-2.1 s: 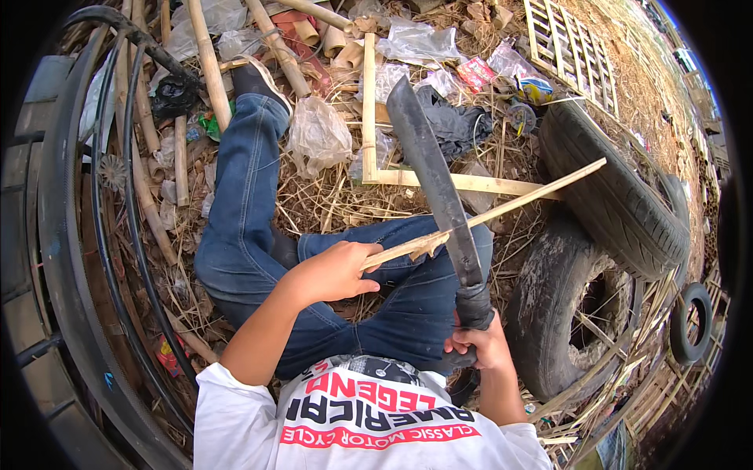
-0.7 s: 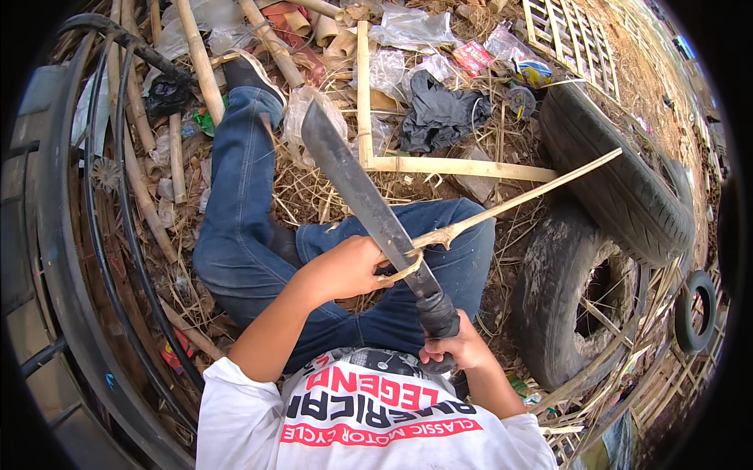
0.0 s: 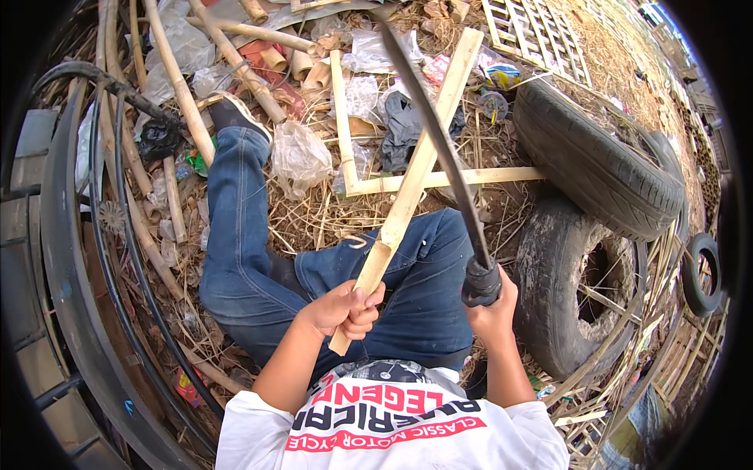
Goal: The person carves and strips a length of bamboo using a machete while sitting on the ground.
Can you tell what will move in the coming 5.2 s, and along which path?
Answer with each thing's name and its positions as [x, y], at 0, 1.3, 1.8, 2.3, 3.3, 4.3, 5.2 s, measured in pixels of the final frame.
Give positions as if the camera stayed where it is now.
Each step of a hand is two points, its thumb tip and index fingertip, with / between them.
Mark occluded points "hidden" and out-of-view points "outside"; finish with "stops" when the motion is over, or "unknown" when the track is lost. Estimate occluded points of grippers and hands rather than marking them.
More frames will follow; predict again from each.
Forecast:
machete with black wrapped handle: [453, 176] [478, 177] [458, 190] [460, 180] [442, 201] [487, 166] [467, 183]
flat split bamboo strip: [412, 188] [445, 220] [453, 217] [442, 215] [418, 210] [423, 188] [455, 209]
left hand: [358, 289]/[365, 305] [342, 320]/[359, 315] [344, 317]/[365, 311] [341, 313]/[360, 309] [330, 310]/[356, 306] [327, 311]/[355, 306] [371, 336]/[376, 311]
right hand: [469, 292]/[473, 278] [489, 312]/[492, 296] [471, 330]/[477, 315] [479, 320]/[485, 303] [456, 338]/[454, 325] [467, 312]/[469, 301] [567, 204]/[575, 181]

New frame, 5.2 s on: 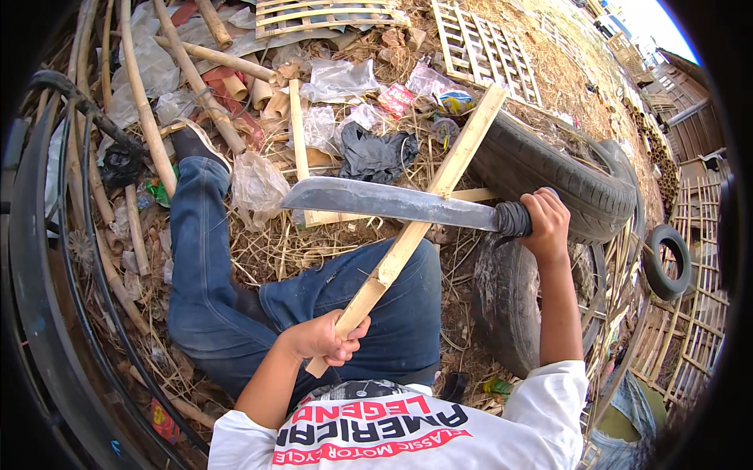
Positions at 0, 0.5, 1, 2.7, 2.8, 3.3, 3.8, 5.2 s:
machete with black wrapped handle: [424, 207] [556, 128] [421, 184] [445, 167] [446, 169] [493, 167] [576, 130] [482, 153]
flat split bamboo strip: [414, 233] [361, 181] [264, 230] [438, 247] [436, 252] [439, 256] [439, 252] [451, 252]
left hand: [345, 359]/[345, 335] [334, 292]/[346, 289] [313, 256]/[339, 264] [408, 342]/[381, 320] [410, 341]/[382, 319] [400, 348]/[377, 323] [390, 348]/[368, 323] [415, 356]/[402, 320]
right hand: [520, 219]/[527, 197] [551, 219]/[557, 216] [385, 303]/[386, 291] [532, 242]/[542, 221] [537, 238]/[546, 218] [569, 228]/[577, 210] [590, 215]/[599, 207] [550, 233]/[562, 217]

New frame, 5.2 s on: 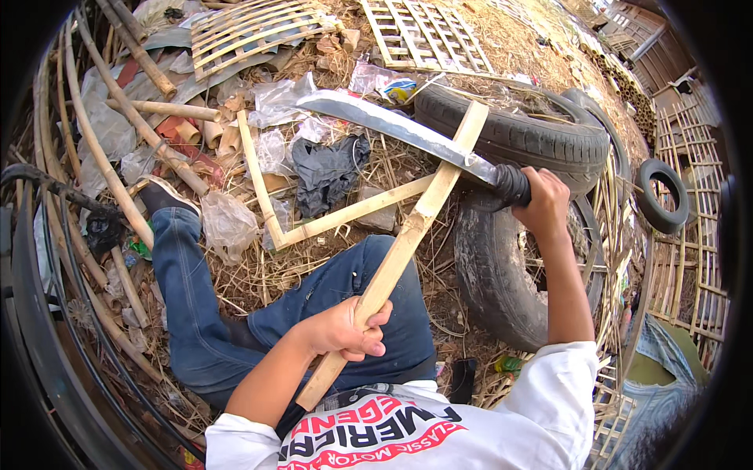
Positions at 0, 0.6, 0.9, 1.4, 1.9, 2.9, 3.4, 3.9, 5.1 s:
machete with black wrapped handle: [421, 139] [469, 123] [535, 117] [410, 159] [456, 170] [394, 198] [391, 203] [387, 226] [443, 185]
flat split bamboo strip: [402, 249] [413, 274] [400, 232] [374, 236] [395, 241] [376, 257] [367, 261] [351, 271] [356, 254]
left hand: [386, 360]/[368, 326] [375, 373]/[366, 341] [351, 354]/[353, 319] [345, 343]/[334, 314] [342, 337]/[323, 320] [318, 342]/[294, 318] [317, 339]/[293, 320] [311, 334]/[292, 313] [305, 362]/[295, 331]
right hand: [514, 202]/[522, 182] [549, 190]/[558, 173] [551, 206]/[560, 198] [432, 266]/[439, 262] [441, 299]/[447, 288] [437, 337]/[438, 323] [432, 348]/[429, 334] [438, 345]/[437, 332] [451, 331]/[454, 317]

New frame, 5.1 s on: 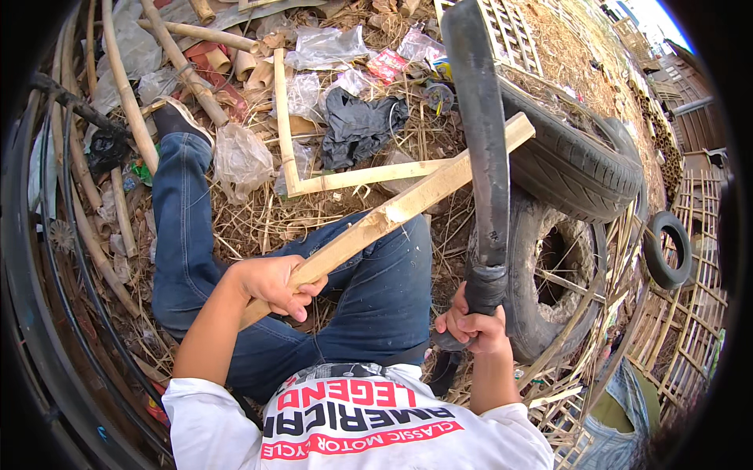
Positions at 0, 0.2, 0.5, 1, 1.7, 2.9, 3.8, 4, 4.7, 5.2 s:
machete with black wrapped handle: [489, 170] [438, 181] [475, 187] [493, 182] [463, 199] [419, 115] [438, 88] [455, 94] [431, 168] [419, 158]
flat split bamboo strip: [382, 219] [402, 244] [399, 255] [387, 242] [343, 221] [320, 166] [293, 138] [328, 131] [555, 211] [564, 237]
left hand: [302, 325]/[297, 289] [308, 344]/[306, 307] [309, 347]/[302, 311] [319, 339]/[310, 302] [301, 296]/[287, 277] [353, 191]/[289, 189] [378, 315]/[365, 251] [410, 253]/[301, 23] [605, 181]/[522, 164] [616, 217]/[540, 197]
right hand: [462, 323]/[467, 309] [436, 331]/[442, 317] [446, 329]/[451, 318] [448, 329]/[455, 317] [443, 323]/[449, 311] [395, 221]/[405, 216] [404, 182]/[408, 182] [421, 184]/[425, 182] [426, 284]/[430, 266] [427, 278]/[431, 260]

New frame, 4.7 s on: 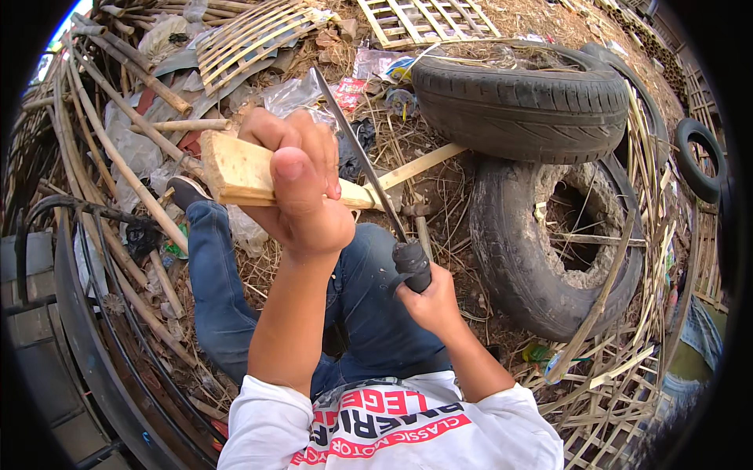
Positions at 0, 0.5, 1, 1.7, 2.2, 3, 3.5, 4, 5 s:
machete with black wrapped handle: [371, 176] [356, 172] [372, 186] [378, 191] [369, 184] [360, 164] [368, 164] [371, 170] [364, 172]
flat split bamboo strip: [312, 186] [350, 202] [362, 204] [372, 229] [376, 227] [315, 159] [324, 185] [335, 196] [325, 190]
left hand: [259, 149]/[295, 161] [270, 172]/[307, 180] [267, 194]/[300, 185] [292, 242]/[323, 215] [358, 229]/[312, 194] [319, 93]/[286, 130] [321, 124]/[303, 158] [309, 134]/[313, 155] [265, 131]/[267, 158]
right hand: [401, 284]/[404, 266] [401, 278]/[403, 260] [399, 280]/[406, 263] [402, 284]/[410, 265] [403, 279]/[408, 259] [389, 254]/[397, 240] [393, 255]/[398, 243] [402, 257]/[408, 244] [391, 254]/[398, 242]

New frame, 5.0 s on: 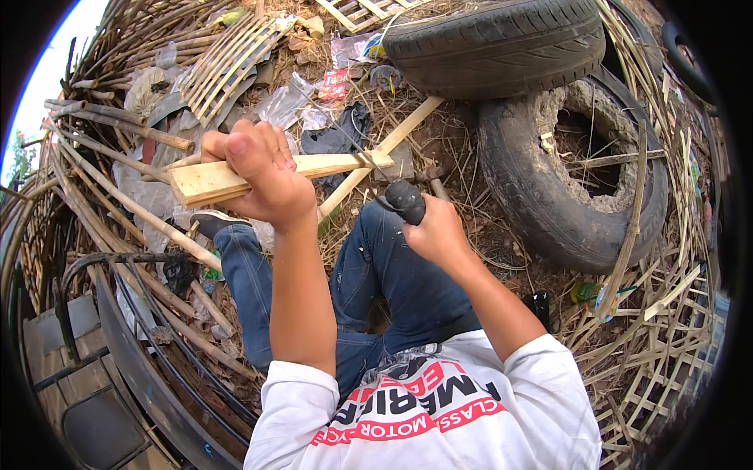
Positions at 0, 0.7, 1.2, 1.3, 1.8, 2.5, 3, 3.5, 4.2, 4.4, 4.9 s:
machete with black wrapped handle: [359, 150] [378, 135] [343, 176] [369, 176] [352, 168] [344, 163] [320, 151] [309, 153] [333, 157] [331, 158] [315, 157]
flat split bamboo strip: [296, 167] [292, 172] [293, 183] [288, 183] [308, 188] [280, 199] [239, 206] [235, 214] [252, 196] [246, 192] [241, 210]
L-shaped bamboo frame: [339, 195] [265, 130] [293, 166] stops
left hand: [226, 134]/[243, 157] [229, 159]/[247, 167] [202, 245]/[234, 220] [202, 257]/[232, 224] [206, 297]/[233, 243] [191, 285]/[233, 254] [197, 251]/[236, 229] [203, 237]/[238, 221] [184, 245]/[227, 223] [177, 240]/[220, 221] [206, 238]/[241, 215]
right hand: [406, 221]/[411, 208] [430, 232]/[435, 217] [415, 250]/[417, 229] [422, 244]/[424, 224] [405, 237]/[408, 216] [400, 227]/[401, 213] [390, 223]/[391, 210] [381, 226]/[380, 208] [395, 230]/[392, 212] [393, 225]/[393, 206] [389, 224]/[390, 209]

